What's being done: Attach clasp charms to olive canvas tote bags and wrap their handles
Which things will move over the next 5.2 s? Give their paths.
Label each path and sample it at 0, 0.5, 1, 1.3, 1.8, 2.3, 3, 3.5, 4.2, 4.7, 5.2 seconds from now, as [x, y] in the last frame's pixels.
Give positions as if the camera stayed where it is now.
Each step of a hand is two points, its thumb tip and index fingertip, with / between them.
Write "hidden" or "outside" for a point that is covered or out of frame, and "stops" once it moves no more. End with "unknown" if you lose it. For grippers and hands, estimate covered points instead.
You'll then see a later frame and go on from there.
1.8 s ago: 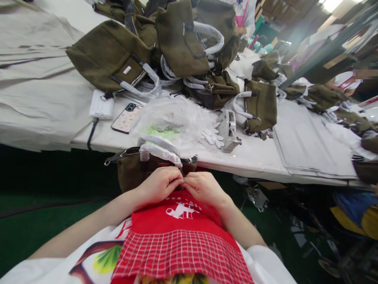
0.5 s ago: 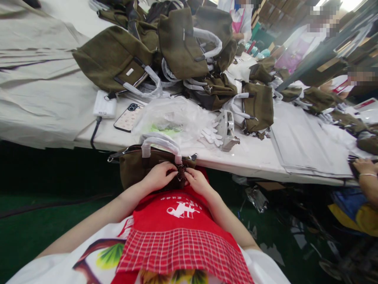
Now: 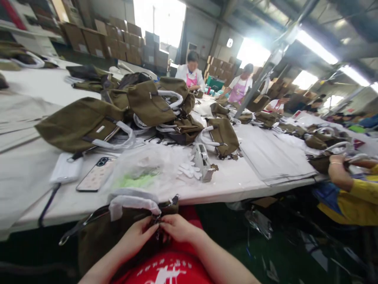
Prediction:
olive canvas tote bag: [121, 233] [125, 227] [119, 233] [135, 224] [129, 230] [136, 214] [137, 219] [133, 225] [116, 240] [122, 236] [122, 237]
braided cord clasp charm: [159, 232] [161, 223] [155, 213] [149, 197] [145, 199] [145, 196] [145, 198] [145, 197] [145, 194] [146, 197] [147, 198]
white tissue wrapping sheet: hidden hidden hidden hidden hidden hidden hidden [217, 138] [157, 222] [162, 211] [164, 198]
left hand: [161, 224]/[162, 226] [165, 220]/[167, 221] [154, 205]/[160, 205] [148, 179]/[150, 182] [146, 185]/[147, 184] stops
right hand: [160, 225]/[158, 233] [163, 221]/[162, 231] [168, 210]/[166, 217] [170, 208]/[168, 213] [218, 173]/[215, 176] [211, 149]/[210, 150] [212, 149]/[213, 149] [231, 132]/[229, 134] [177, 211]/[175, 213] [165, 198]/[168, 179] [177, 176]/[176, 177]

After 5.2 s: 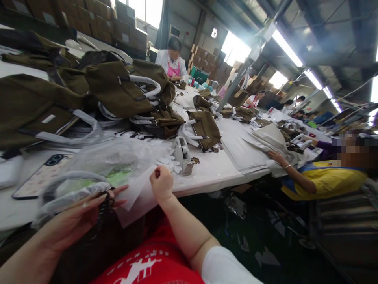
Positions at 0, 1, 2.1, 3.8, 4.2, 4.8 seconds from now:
olive canvas tote bag: [81, 247] [81, 249] [46, 283] [42, 270] [37, 281] [66, 260]
braided cord clasp charm: [116, 199] [117, 200] [90, 200] [94, 222] [105, 215] [103, 225]
white tissue wrapping sheet: [137, 197] [139, 197] [102, 243] [94, 250] [98, 246] [93, 251]
right hand: [152, 172]/[152, 174] [211, 182]/[212, 183] [116, 206]/[127, 213] [105, 203]/[109, 203] [113, 194]/[118, 195] [101, 203]/[114, 201]

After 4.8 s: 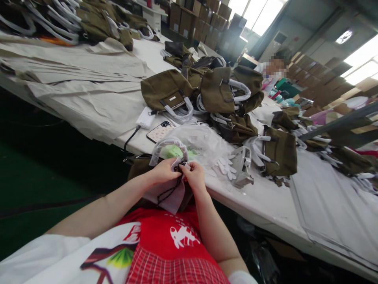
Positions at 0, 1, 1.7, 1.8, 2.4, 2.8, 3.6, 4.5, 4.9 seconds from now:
olive canvas tote bag: [157, 185] [166, 189] [164, 187] [163, 190] [162, 184] [164, 185] [163, 184] [161, 177] [161, 177]
white tissue wrapping sheet: [167, 192] [166, 183] [165, 187] [165, 189] [157, 193] [163, 189] [167, 184] stops
left hand: [182, 172]/[182, 167] [182, 168]/[183, 164] [181, 166]/[183, 170] [180, 166]/[181, 170] [181, 170]/[180, 170] [182, 169]/[181, 173] [185, 168]/[182, 171] [185, 166]/[184, 168] [186, 165]/[182, 169]
right hand: [181, 165]/[186, 169] [184, 163]/[186, 171] [180, 161]/[183, 171] [180, 162]/[183, 172] [182, 166]/[183, 174] [184, 167]/[183, 174] [188, 167]/[188, 170] [174, 186]/[173, 182] [169, 188]/[168, 184]

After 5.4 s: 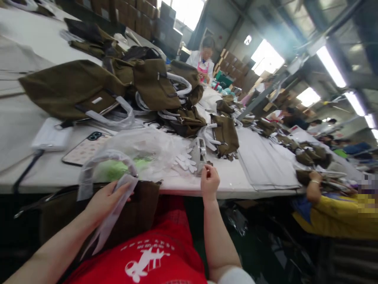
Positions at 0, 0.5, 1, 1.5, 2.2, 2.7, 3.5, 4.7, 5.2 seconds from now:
olive canvas tote bag: [103, 221] [109, 215] [111, 217] [105, 220] [102, 225] [100, 217] [100, 215] [113, 209] [107, 211]
white tissue wrapping sheet: [112, 215] [115, 211] [115, 213] [109, 222] [101, 225] [99, 229] [116, 197] [113, 213] [117, 218]
left hand: [134, 182]/[131, 186] [136, 182]/[133, 186] [136, 183]/[133, 185] [135, 186]/[134, 188] [127, 188]/[131, 188] [105, 198]/[116, 210] [103, 217]/[114, 191] [121, 203]/[124, 211] [127, 207]/[130, 208]
right hand: [205, 169]/[203, 167] [212, 164]/[211, 166] [209, 173]/[210, 177] [138, 186]/[140, 191] [128, 193]/[129, 189] [117, 202]/[125, 204] [116, 196]/[113, 209] [212, 161]/[211, 164] [210, 163]/[210, 165]

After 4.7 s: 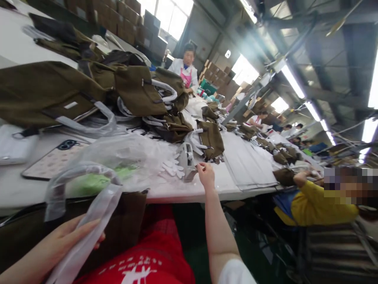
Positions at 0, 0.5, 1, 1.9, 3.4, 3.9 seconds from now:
olive canvas tote bag: [89, 229] [81, 232] [77, 233] [69, 236] [72, 239] [69, 237]
white tissue wrapping sheet: [89, 233] [94, 238] [95, 237] [96, 236] [70, 243] [81, 240]
left hand: [99, 220]/[102, 229] [107, 223]/[109, 224] unknown
right hand: [198, 166]/[198, 168] [197, 168]/[196, 169] [197, 175]/[197, 179] [103, 218]/[115, 223] [94, 222]/[101, 227] [76, 244]/[81, 253]

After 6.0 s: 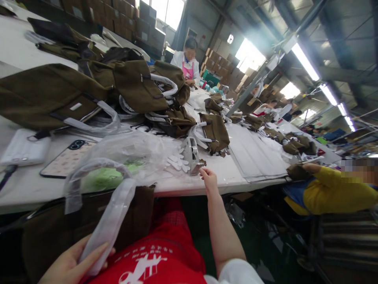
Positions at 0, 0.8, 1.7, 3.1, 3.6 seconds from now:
olive canvas tote bag: [92, 225] [84, 232] [85, 228] [111, 190] hidden
white tissue wrapping sheet: [109, 225] [111, 227] [114, 219] [156, 202] hidden
left hand: [105, 241]/[105, 242] [111, 244]/[112, 239] [111, 243]/[113, 239] unknown
right hand: [200, 169]/[199, 171] [193, 174]/[195, 178] [106, 237]/[122, 241] [156, 197]/[156, 191] unknown

